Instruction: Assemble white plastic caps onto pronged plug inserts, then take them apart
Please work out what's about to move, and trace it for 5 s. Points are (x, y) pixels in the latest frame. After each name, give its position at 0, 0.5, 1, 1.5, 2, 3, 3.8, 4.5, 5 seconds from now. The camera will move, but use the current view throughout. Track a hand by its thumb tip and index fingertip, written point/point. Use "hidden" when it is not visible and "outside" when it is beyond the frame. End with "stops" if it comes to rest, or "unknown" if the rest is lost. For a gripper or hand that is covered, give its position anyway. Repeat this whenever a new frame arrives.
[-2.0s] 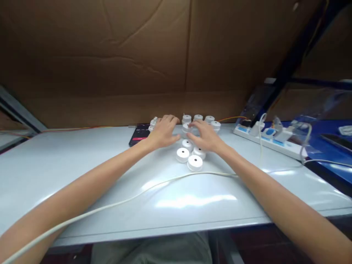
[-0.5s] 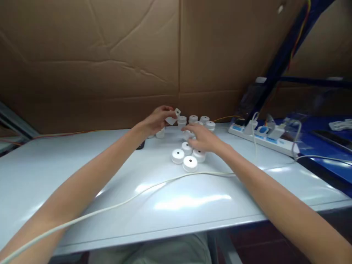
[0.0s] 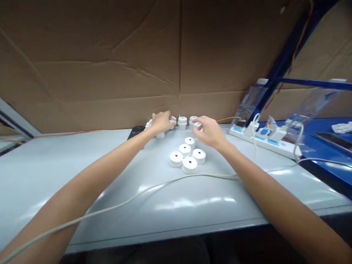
white plastic cap: (197, 125) (198, 128) (202, 121) (203, 109) (199, 139) (198, 141) stops
white plastic cap: (210, 127) (210, 127) (210, 127) (210, 127) (210, 127) (210, 127) (206, 122) (197, 109) (206, 138)
white pronged plug insert: hidden hidden hidden (175, 115) (174, 127) (176, 132) (172, 133) (165, 136) (165, 136)
white pronged plug insert: hidden hidden hidden hidden hidden hidden (201, 126) (185, 110) (181, 116)
left hand: (174, 124)/(171, 120) (175, 124)/(170, 125) (202, 127)/(199, 120) (177, 108)/(176, 115) (181, 132)/(179, 129) (175, 135)/(178, 131) (180, 128)/(181, 123) (197, 111)/(188, 107) (182, 114)/(181, 114)
right hand: (194, 129)/(191, 125) (197, 130)/(196, 125) (195, 110)/(198, 120) (202, 117)/(196, 116) (197, 144)/(190, 140) (197, 147)/(188, 141) (202, 119)/(208, 119) (193, 110)/(191, 108) (206, 145)/(200, 140)

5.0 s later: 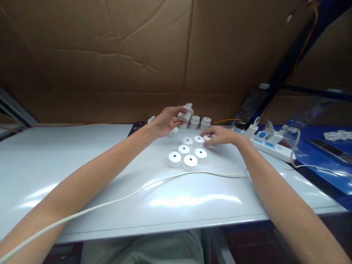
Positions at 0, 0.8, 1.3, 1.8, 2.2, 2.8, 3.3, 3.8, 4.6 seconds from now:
white plastic cap: (206, 120) (206, 120) (206, 115) (194, 115) (192, 112) (211, 148) (216, 152) stops
white plastic cap: (185, 118) (185, 118) (185, 118) (185, 118) (185, 118) (185, 118) (185, 118) (185, 118) (193, 115)
white pronged plug insert: (186, 114) (202, 124) (211, 130) stops
white pronged plug insert: hidden hidden (202, 118) (192, 115) (181, 113) (187, 119) (187, 123) (187, 129) (188, 130)
left hand: (188, 112)/(187, 111) (195, 143)/(195, 137) (195, 127)/(192, 120) (198, 116)/(189, 110) (179, 94)/(177, 110) (189, 118)/(186, 116) (188, 127)/(187, 120) (185, 132)/(183, 127) (194, 121)/(198, 114)
right hand: (207, 144)/(202, 139) (206, 126)/(211, 126) (203, 111)/(204, 112) (186, 100)/(193, 116) (186, 120)/(184, 117) (208, 150)/(202, 146) (210, 132)/(209, 132) (210, 134)/(207, 133) (210, 127)/(212, 122)

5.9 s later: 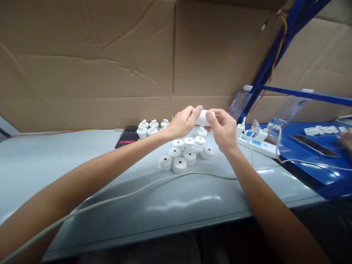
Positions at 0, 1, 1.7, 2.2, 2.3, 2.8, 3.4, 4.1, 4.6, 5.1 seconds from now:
white plastic cap: (207, 153) (207, 153) (207, 153) (207, 153) (207, 153) (207, 153) (207, 153) (207, 153) (207, 153) (206, 162)
white plastic cap: (208, 117) (190, 131) (191, 132) (209, 140) (213, 143) (213, 143) (213, 143) hidden hidden hidden
white plastic cap: (186, 121) (186, 121) (186, 121) (188, 121) (187, 121) (206, 118) (207, 114) (211, 143) (211, 142) (199, 147)
white pronged plug insert: (200, 118) (179, 117) (177, 124) hidden hidden hidden hidden hidden hidden (174, 125)
white pronged plug insert: hidden hidden hidden hidden hidden hidden (199, 114) (189, 121) (185, 126) (185, 126)
left hand: (202, 109)/(200, 119) (180, 123)/(177, 116) (180, 125)/(176, 121) (190, 128)/(189, 119) (189, 128)/(189, 120) (211, 124)/(212, 117) (207, 101)/(200, 112) (189, 127)/(190, 119) (193, 125)/(190, 119) (189, 179)/(192, 143)
right hand: (206, 114)/(206, 118) (203, 128)/(201, 126) (189, 137)/(187, 137) (209, 127)/(210, 130) (211, 135)/(213, 138) (208, 115)/(209, 120) (205, 117)/(208, 115) (215, 139)/(213, 138) (206, 139)/(208, 138) (195, 161)/(190, 139)

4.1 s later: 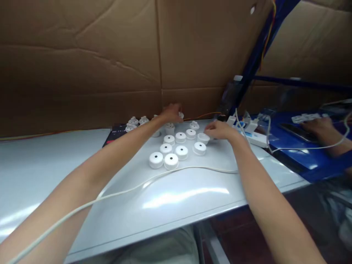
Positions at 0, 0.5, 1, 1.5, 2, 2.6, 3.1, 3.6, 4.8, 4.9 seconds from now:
white plastic cap: (156, 160) (156, 160) (150, 164) (144, 169) (130, 177) (108, 190) stops
white plastic cap: (171, 161) (171, 161) (171, 161) (161, 171) (131, 182) (127, 180) (127, 180) (127, 177) (129, 174) (129, 174)
white plastic cap: (181, 153) (181, 153) (181, 153) (171, 158) (152, 171) (149, 174) (149, 174) (149, 174) (153, 172) (155, 171)
white plastic cap: (180, 138) (180, 138) (180, 138) (169, 138) (139, 147) hidden hidden (134, 150) stops
white plastic cap: (200, 148) (200, 148) (196, 158) (193, 160) hidden hidden (170, 165) (170, 165) hidden hidden
white plastic cap: (203, 137) (203, 136) (189, 143) (174, 146) (140, 160) (137, 155) (152, 142) (160, 145) hidden hidden
left hand: (180, 122)/(181, 113) (184, 120)/(181, 113) (179, 176)/(182, 138) (170, 168)/(173, 140) (142, 174)/(149, 149) (135, 146)/(132, 158) (137, 154)/(139, 152) (146, 184)/(148, 150) (145, 177)/(146, 164) (145, 178)/(150, 157)
right hand: (207, 133)/(205, 132) (197, 134)/(200, 132) (185, 156)/(181, 134) (172, 158)/(167, 138) (151, 159)/(144, 154) (143, 164)/(136, 147) (147, 149)/(149, 140) (163, 144)/(156, 141) (148, 178)/(142, 147) (150, 173)/(141, 147)

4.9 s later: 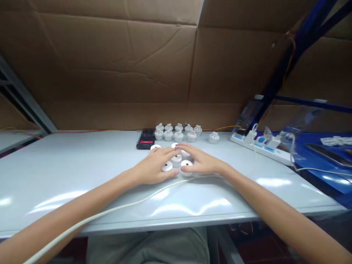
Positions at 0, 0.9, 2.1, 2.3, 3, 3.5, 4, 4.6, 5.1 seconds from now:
white plastic cap: (167, 167) (167, 174) stops
white pronged plug insert: (214, 137) (214, 137) (213, 137) (207, 138) (172, 154) (172, 153) (173, 153) (175, 159) (171, 153)
white plastic cap: hidden hidden (213, 134) (210, 133) (182, 151) (184, 151) (185, 152) (186, 157) (184, 151)
left hand: (178, 173)/(182, 156) (176, 181)/(181, 164) (176, 178)/(182, 162) (179, 176)/(181, 157) (174, 144)/(175, 157) (178, 161)/(175, 148) (179, 162)/(176, 151) (175, 166)/(178, 160) (178, 157)/(174, 151)
right hand: (181, 170)/(173, 147) (179, 162)/(174, 152) (210, 137)/(209, 130) (204, 136)/(204, 130) (182, 160)/(181, 152) (179, 161)/(180, 147) (178, 160)/(180, 149) (180, 150)/(182, 161) (177, 157)/(178, 150)

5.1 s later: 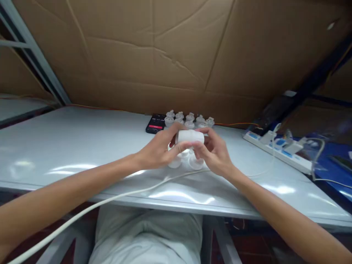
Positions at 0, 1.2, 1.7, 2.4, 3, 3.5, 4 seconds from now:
white pronged plug insert: (185, 138) (230, 133) stops
white pronged plug insert: (204, 127) (204, 127) (204, 127) (206, 131) (189, 138) (180, 129) (181, 131)
white plastic cap: (199, 139) (231, 129) stops
left hand: (194, 143)/(189, 137) (188, 154)/(189, 150) (188, 157)/(188, 154) (187, 156)/(187, 154) (188, 149)/(188, 135) (181, 134)/(179, 125) (187, 135)/(180, 130)
right hand: (193, 142)/(193, 136) (220, 126)/(223, 116) (207, 136)/(203, 122) (205, 135)/(207, 132) (191, 141)/(198, 137) (193, 144)/(194, 142) (197, 141)/(199, 135)

